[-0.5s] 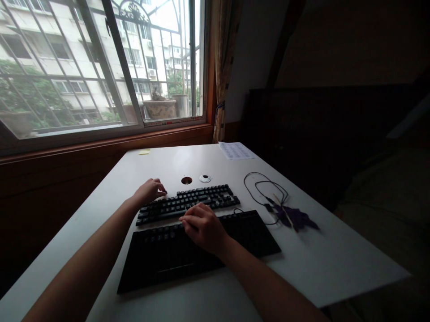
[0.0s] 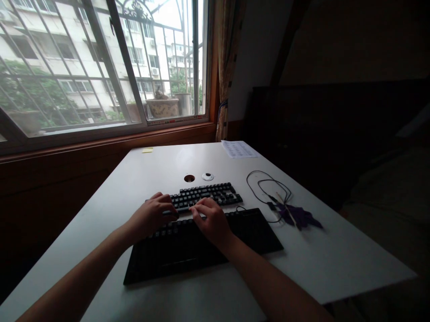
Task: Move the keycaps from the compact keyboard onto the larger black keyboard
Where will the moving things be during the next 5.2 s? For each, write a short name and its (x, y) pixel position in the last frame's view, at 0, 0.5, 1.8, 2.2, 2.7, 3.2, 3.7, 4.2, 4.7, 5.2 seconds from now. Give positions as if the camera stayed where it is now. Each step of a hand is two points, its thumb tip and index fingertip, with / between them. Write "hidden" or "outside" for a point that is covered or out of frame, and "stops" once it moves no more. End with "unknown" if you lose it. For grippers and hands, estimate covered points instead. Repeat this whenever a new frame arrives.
small black keycap: (176, 216) (179, 225) hidden hidden (179, 227) stops
left hand: (176, 218)/(177, 216) (178, 232)/(180, 229) (177, 233)/(180, 230) (177, 232)/(180, 231) (172, 233)/(178, 231) (172, 236)/(179, 232) (171, 238)/(179, 232) (172, 239)/(181, 230) (172, 239)/(181, 231) (173, 242)/(180, 233)
right hand: (194, 209)/(191, 213) (193, 210)/(191, 214) (190, 215)/(187, 216) (183, 230)/(183, 221) stops

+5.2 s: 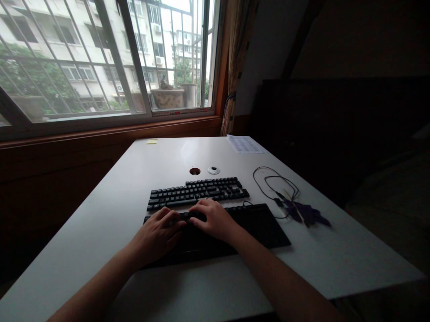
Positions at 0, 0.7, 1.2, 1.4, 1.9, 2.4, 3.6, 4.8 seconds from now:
small black keycap: (185, 220) (183, 220) (185, 221) (185, 221) (183, 219) (185, 220) (185, 221) (192, 211)
left hand: (180, 232)/(187, 224) (177, 222)/(180, 222) (182, 224)/(183, 223) (183, 223)/(183, 223) (179, 219)/(179, 219) (183, 222)/(183, 224) (183, 222)/(183, 225) (173, 213)/(173, 216)
right hand: (191, 220)/(190, 213) (190, 224)/(189, 218) (188, 227)/(185, 222) (187, 227)/(185, 222) (187, 226)/(186, 219) (187, 227)/(187, 220) (187, 228)/(186, 222) (194, 216)/(193, 212)

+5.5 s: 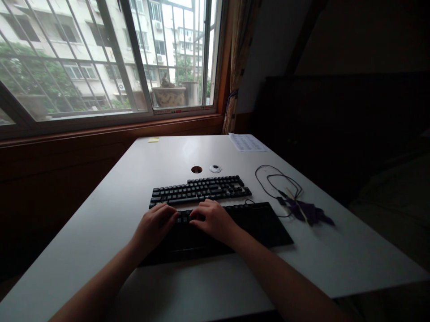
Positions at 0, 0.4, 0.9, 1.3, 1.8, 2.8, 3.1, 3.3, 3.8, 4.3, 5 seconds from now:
small black keycap: (190, 216) (190, 216) (188, 218) (187, 219) (188, 218) (193, 206) (191, 208) (191, 210) (191, 212) (190, 216) (190, 217)
left hand: (176, 215)/(175, 219) (177, 216)/(177, 219) (183, 221)/(185, 220) (184, 224)/(185, 226) (177, 215)/(179, 218) (184, 223)/(191, 218) (181, 220)/(189, 211) (182, 221)/(191, 210) (177, 218)/(184, 210) (177, 216)/(176, 219) (177, 218)/(179, 219)
right hand: (191, 224)/(192, 218) (192, 225)/(192, 219) (191, 224)/(189, 218) (189, 225)/(188, 222) (189, 224)/(187, 220) (194, 209)/(193, 206) (193, 212)/(192, 208) (193, 213)/(191, 209) (192, 215)/(191, 211) (192, 221)/(192, 217) (192, 222)/(192, 218)

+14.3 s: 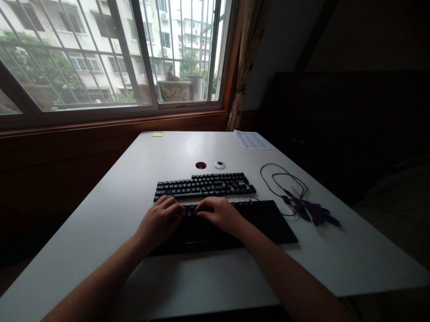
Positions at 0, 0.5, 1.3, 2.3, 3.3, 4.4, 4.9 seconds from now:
left hand: (181, 212)/(183, 214) (181, 212)/(183, 214) (182, 212)/(183, 215) (186, 220)/(196, 216) (187, 219)/(196, 214) (187, 220)/(195, 214) (183, 205)/(189, 201)
right hand: (199, 214)/(196, 212) (199, 212)/(198, 209) (196, 214)/(199, 218) (209, 197)/(208, 201) (216, 190)/(214, 194) stops

